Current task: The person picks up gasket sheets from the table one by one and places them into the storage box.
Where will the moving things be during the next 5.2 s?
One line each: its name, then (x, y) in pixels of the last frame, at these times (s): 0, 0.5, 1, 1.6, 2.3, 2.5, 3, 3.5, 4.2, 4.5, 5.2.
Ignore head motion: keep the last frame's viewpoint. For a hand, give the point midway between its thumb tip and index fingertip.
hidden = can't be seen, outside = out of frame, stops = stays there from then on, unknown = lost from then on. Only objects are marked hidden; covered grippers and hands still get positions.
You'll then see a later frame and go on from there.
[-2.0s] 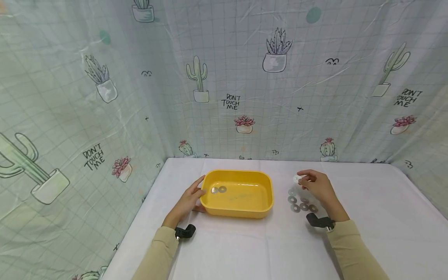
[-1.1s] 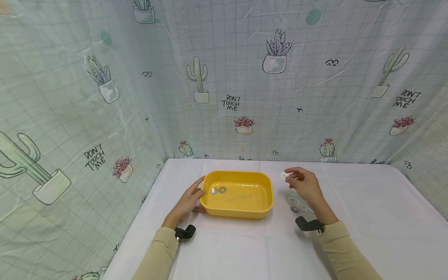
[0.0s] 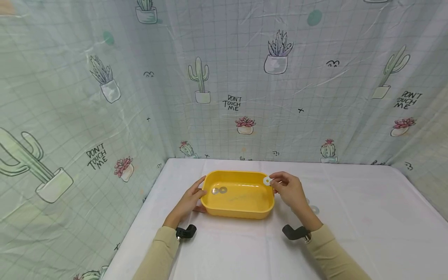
small silver ring gasket: (267, 181) (260, 181) (258, 175) (245, 171) (236, 171) (235, 173) (233, 180) (233, 188) (234, 191) stops
right hand: (270, 180) (262, 181) (260, 174) (247, 170) (238, 169) (236, 170) (232, 177) (232, 186) (236, 182) (247, 173) (294, 183)

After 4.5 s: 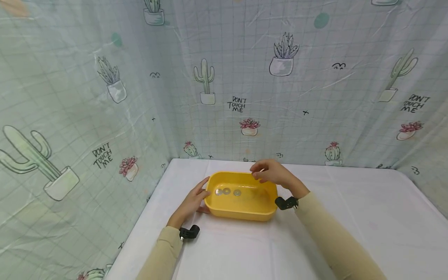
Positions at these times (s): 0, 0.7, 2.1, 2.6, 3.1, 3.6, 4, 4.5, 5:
right hand: (251, 175) (298, 186) (295, 196) (295, 197) (296, 198) (296, 197) (296, 197) (297, 195) (298, 191)

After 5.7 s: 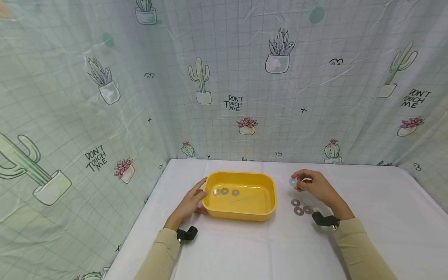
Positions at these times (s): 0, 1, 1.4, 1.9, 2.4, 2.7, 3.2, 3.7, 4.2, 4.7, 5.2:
small silver ring gasket: (294, 182) (278, 181) (272, 181) (263, 181) (253, 183) (249, 181) (245, 182) (245, 186) (246, 191) (245, 193) (243, 194)
right hand: (293, 181) (278, 179) (272, 180) (263, 181) (254, 182) (250, 181) (245, 182) (245, 186) (246, 191) (245, 192) (242, 188)

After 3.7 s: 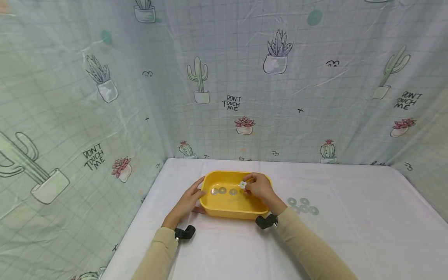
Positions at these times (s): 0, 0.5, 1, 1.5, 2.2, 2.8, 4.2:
right hand: (243, 185) (244, 190) (243, 191) (239, 187) (263, 183) (304, 193) (312, 212)

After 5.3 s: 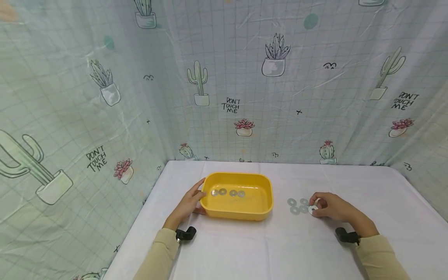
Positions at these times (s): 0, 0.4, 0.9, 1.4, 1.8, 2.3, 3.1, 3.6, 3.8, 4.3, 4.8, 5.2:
small silver ring gasket: (313, 209) (313, 205) (310, 198) (301, 193) (293, 193) (287, 195) (276, 188) (258, 188) (252, 188) (238, 187) (225, 187) (220, 187)
right hand: (310, 211) (311, 207) (309, 199) (300, 194) (292, 193) (286, 194) (276, 187) (257, 188) (251, 188) (237, 188) (223, 187) (218, 186)

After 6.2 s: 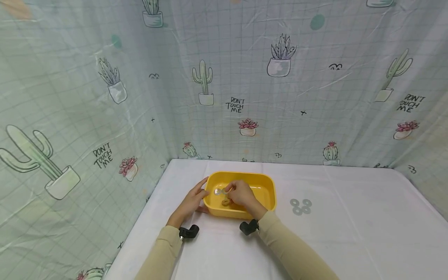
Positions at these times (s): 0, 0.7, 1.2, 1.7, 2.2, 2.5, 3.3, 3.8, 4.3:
right hand: (226, 196) (222, 188) (241, 183) (276, 179) (294, 195) (303, 200) (306, 210) stops

